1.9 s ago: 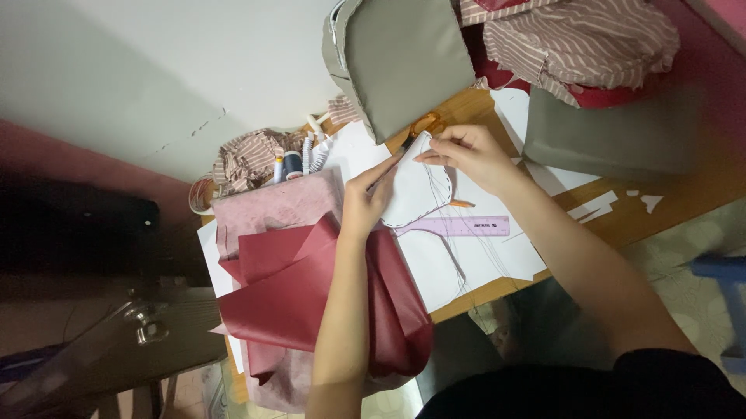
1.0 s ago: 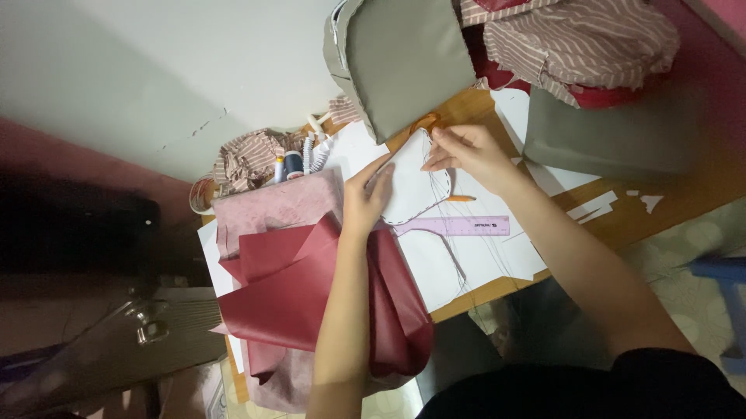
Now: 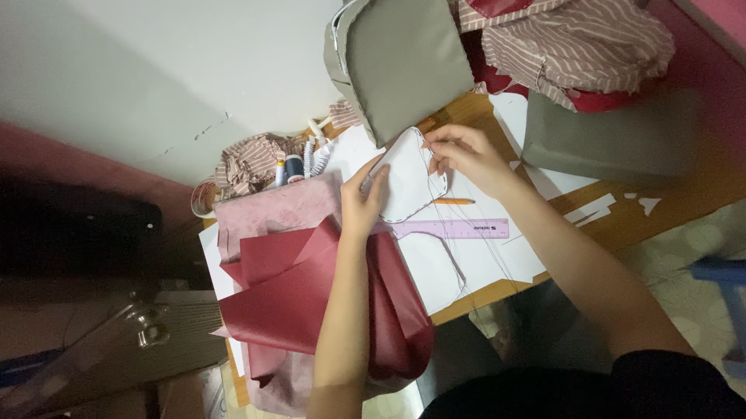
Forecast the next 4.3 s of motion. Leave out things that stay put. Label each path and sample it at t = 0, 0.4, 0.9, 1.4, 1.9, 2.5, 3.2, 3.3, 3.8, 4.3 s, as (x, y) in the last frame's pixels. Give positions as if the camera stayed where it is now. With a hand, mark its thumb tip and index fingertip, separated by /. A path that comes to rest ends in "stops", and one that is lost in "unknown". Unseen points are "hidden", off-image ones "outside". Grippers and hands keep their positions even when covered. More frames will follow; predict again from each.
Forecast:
left hand: (388, 170)/(386, 157) (386, 170)/(385, 157) (387, 174)/(393, 157) (384, 177)/(396, 159) (387, 177)/(399, 159) (391, 176)/(402, 158) (391, 177)/(405, 157) (392, 177)/(406, 158) (392, 175)/(402, 158) (387, 175)/(399, 159)
right hand: (432, 144)/(424, 141) (433, 146)/(426, 141) (436, 145)/(430, 141) (436, 146)/(431, 144) (436, 148)/(431, 145) (437, 148)/(432, 146) (439, 147)/(432, 145) (439, 147)/(432, 144) (436, 148)/(436, 147) (437, 147)/(438, 148)

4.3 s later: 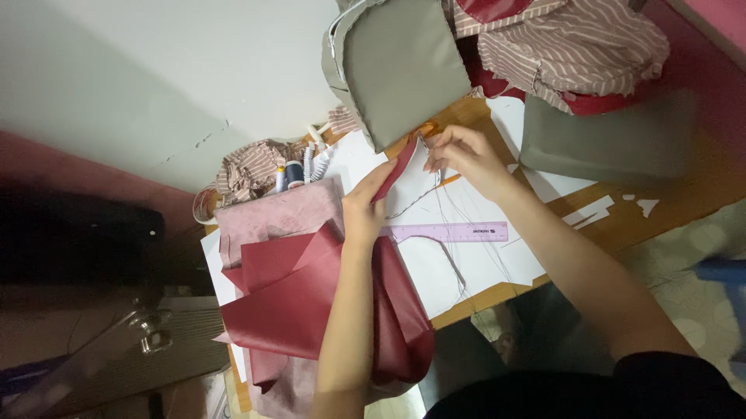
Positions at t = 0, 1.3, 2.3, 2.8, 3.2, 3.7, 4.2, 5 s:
left hand: (386, 180)/(397, 164) (388, 180)/(398, 161) (393, 182)/(403, 163) (387, 178)/(392, 163) (382, 166)/(377, 188) (392, 168)/(384, 195) (389, 163)/(381, 191) (388, 175)/(391, 181)
right hand: (435, 151)/(436, 152) (434, 150)/(434, 150) (436, 149)/(434, 147) (438, 143)/(434, 144) (440, 129)/(432, 133) (425, 147)/(419, 146) (419, 167)/(417, 149) (423, 159)/(419, 150)

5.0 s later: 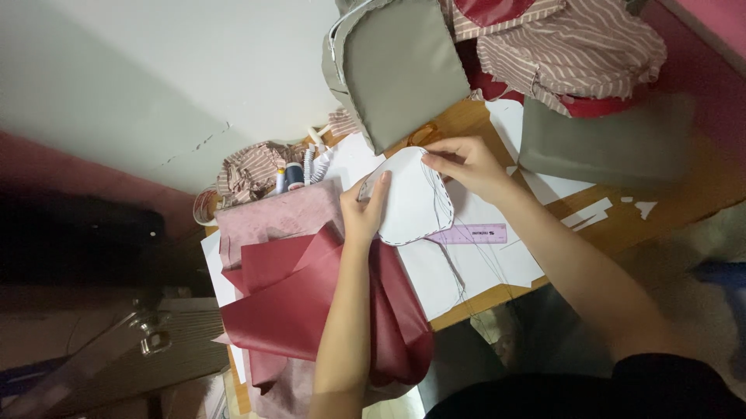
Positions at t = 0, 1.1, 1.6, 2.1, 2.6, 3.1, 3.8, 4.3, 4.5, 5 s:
white and red stitched leather piece: (408, 197) (409, 198) (405, 203) (407, 204) (407, 209) (409, 204) (402, 209) (385, 202) (378, 197) (388, 200)
left hand: (387, 177)/(389, 182) (392, 178)/(390, 176) (396, 177)/(394, 173) (392, 178)/(392, 171) (389, 180)/(391, 174) (399, 181)/(394, 177) (400, 184)/(393, 184) (380, 170)/(376, 184) (371, 169)/(368, 187) (377, 172)/(374, 187)
right hand: (422, 161)/(418, 152) (432, 150)/(426, 148) (415, 149)/(412, 156) (424, 151)/(425, 153) (425, 150)/(428, 162) (430, 146)/(433, 154) (425, 148)/(416, 156) (402, 143)/(403, 153) (392, 135)/(395, 144) (400, 138)/(402, 150)

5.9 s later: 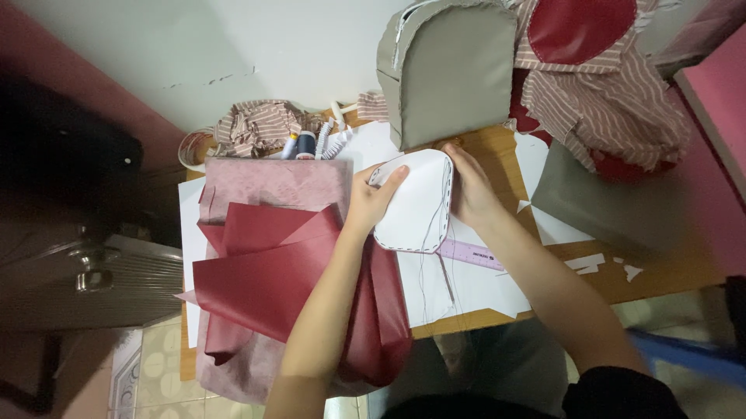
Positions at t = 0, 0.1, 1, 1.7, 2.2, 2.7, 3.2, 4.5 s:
white and red stitched leather piece: (413, 201) (413, 201) (414, 202) (411, 203) (380, 167) (351, 148) (395, 182) (405, 205)
sewing needle with dark thread: hidden hidden hidden hidden hidden (465, 180) (452, 130) (435, 156)
left hand: (406, 171)/(402, 179) (406, 171)/(403, 179) (404, 173)/(401, 177) (404, 173)/(400, 172) (353, 157)/(347, 151) (326, 156)/(315, 147) (383, 162)/(365, 157) (393, 172)/(387, 177)
right hand: (444, 145)/(442, 161) (442, 145)/(441, 161) (443, 147)/(442, 156) (448, 146)/(445, 153) (423, 192)/(417, 179) (466, 192)/(452, 195) (458, 137)/(455, 128) (446, 159)/(440, 158)

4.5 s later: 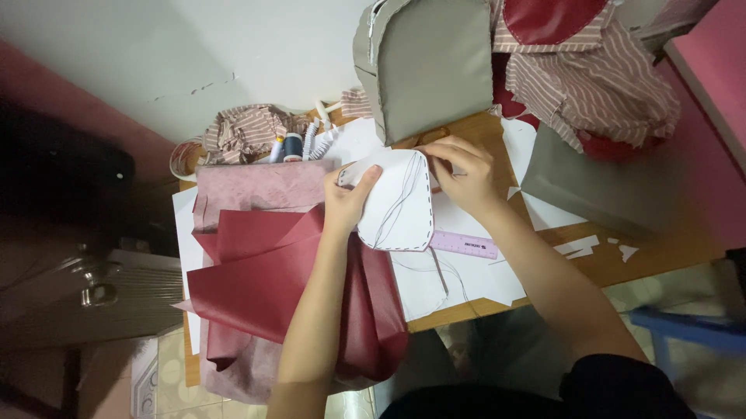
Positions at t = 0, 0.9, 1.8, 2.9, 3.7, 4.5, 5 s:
white and red stitched leather piece: (392, 200) (407, 182) (406, 184) stops
sewing needle with dark thread: (416, 149) (404, 176) (402, 174) (417, 153) (414, 140) (398, 166) (401, 172)
left hand: (378, 168)/(373, 173) (390, 171)/(392, 165) (399, 179)/(399, 176) (385, 177)/(382, 176) (390, 175)/(392, 169) (396, 180)/(394, 174) (395, 179)/(394, 178)
right hand: (428, 151)/(420, 151) (419, 176)/(410, 176) (414, 169)/(406, 173) (424, 153)/(421, 153) (423, 152)/(414, 132) (412, 167)/(400, 160) (409, 174)/(405, 166)

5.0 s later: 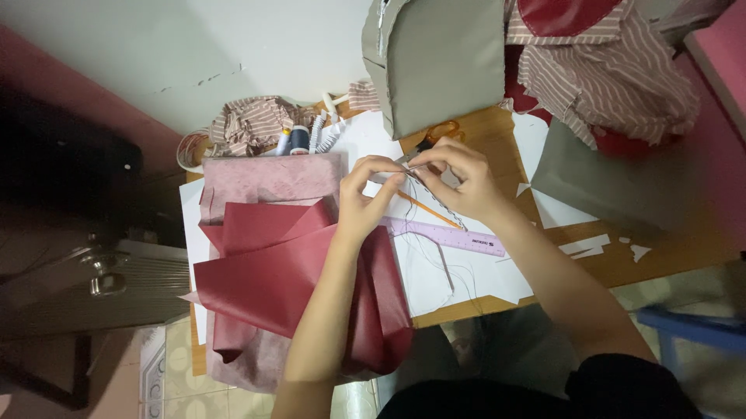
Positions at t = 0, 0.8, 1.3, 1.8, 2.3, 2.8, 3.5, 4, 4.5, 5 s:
white and red stitched leather piece: (411, 183) (412, 186) (414, 188) (411, 178) (388, 160) (401, 183) (405, 206) (404, 205) (402, 202) (394, 197)
sewing needle with dark thread: (408, 166) (413, 168) (415, 170) (415, 172) (419, 180) (411, 178) (417, 164) (419, 153) stops
left hand: (402, 174)/(401, 173) (408, 174)/(408, 168) (413, 177)/(413, 172) (407, 175)/(413, 174) (396, 184)/(411, 181) (398, 183)/(406, 180) (400, 180)/(404, 180) (397, 179)/(402, 178) (394, 177)/(397, 175) (380, 172)/(384, 171)
right hand: (417, 169)/(412, 160) (424, 172)/(418, 165) (427, 172)/(419, 173) (428, 172)/(420, 169) (430, 180)/(423, 176) (422, 174)/(412, 172) (424, 164)/(421, 161) (423, 155)/(422, 151) (424, 154)/(420, 148) (431, 159)/(418, 154)

